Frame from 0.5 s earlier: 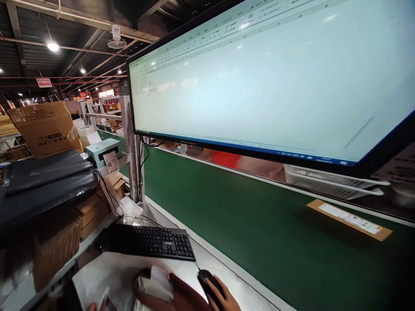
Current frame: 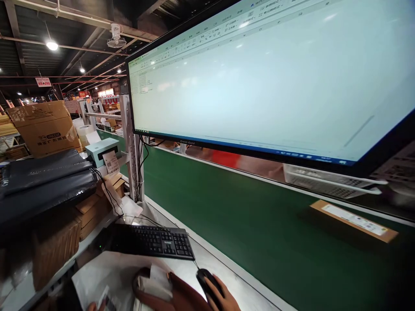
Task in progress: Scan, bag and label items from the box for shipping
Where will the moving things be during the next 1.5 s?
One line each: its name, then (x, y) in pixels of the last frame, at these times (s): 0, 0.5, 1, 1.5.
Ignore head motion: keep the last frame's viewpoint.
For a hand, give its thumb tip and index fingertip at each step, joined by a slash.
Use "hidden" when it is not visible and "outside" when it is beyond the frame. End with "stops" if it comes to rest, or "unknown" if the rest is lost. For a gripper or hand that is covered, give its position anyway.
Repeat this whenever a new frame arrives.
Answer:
right hand: (210, 294)/(203, 277) (236, 270)/(236, 277) outside outside

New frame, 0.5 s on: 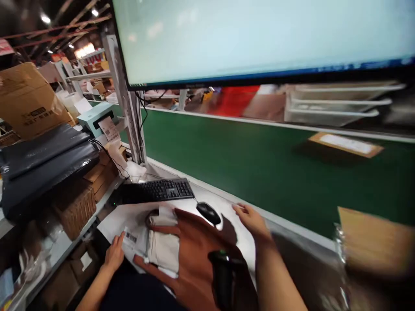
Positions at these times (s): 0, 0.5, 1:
black handheld barcode scanner: (222, 275) (227, 258) (143, 244)
left hand: (119, 251)/(123, 234) (119, 241)/(127, 229) (126, 251)/(134, 244)
right hand: (234, 198)/(234, 203) (210, 261)/(239, 262) (134, 250)/(140, 253)

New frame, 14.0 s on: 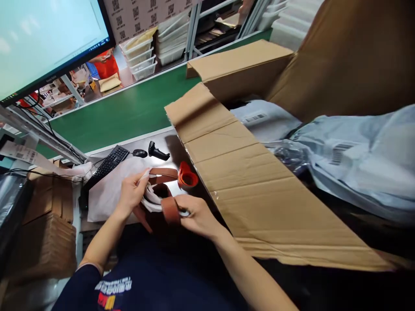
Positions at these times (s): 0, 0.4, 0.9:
brown leather handbag: (162, 207) (157, 224) (151, 240)
left hand: (148, 173)/(151, 171) (158, 199)/(166, 204) (153, 207)/(153, 216)
right hand: (171, 211)/(168, 212) (166, 223)/(170, 219) (162, 224)/(155, 211)

